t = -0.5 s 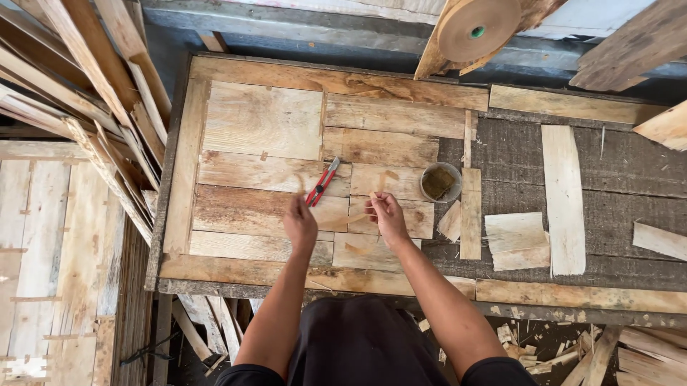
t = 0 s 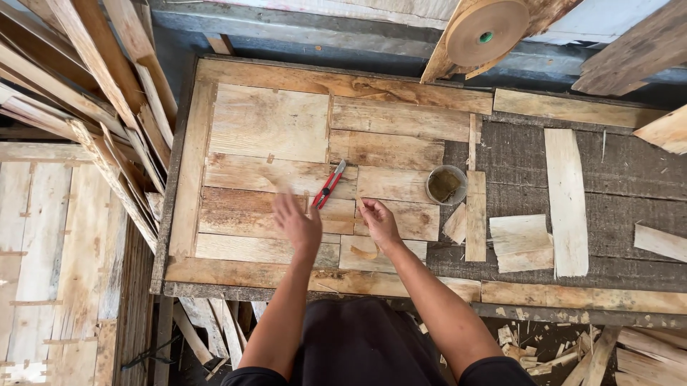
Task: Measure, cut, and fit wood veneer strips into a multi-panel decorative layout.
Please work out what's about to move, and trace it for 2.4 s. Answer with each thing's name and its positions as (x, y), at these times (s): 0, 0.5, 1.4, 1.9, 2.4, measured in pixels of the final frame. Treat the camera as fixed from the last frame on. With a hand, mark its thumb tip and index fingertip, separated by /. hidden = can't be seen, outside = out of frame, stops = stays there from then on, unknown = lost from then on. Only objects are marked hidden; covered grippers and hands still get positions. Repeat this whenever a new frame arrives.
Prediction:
long brown paper tape strip: (362, 249) (364, 223) (389, 215) (429, 203) (449, 190)
left hand: (313, 205)/(288, 188) (361, 240)/(366, 228) (386, 226)/(385, 230) (413, 219)/(410, 219) (434, 204)/(428, 214)
right hand: (362, 208)/(359, 202) (386, 208)/(385, 205) (396, 210)/(411, 199) (424, 205)/(422, 209) (462, 179)/(463, 178)

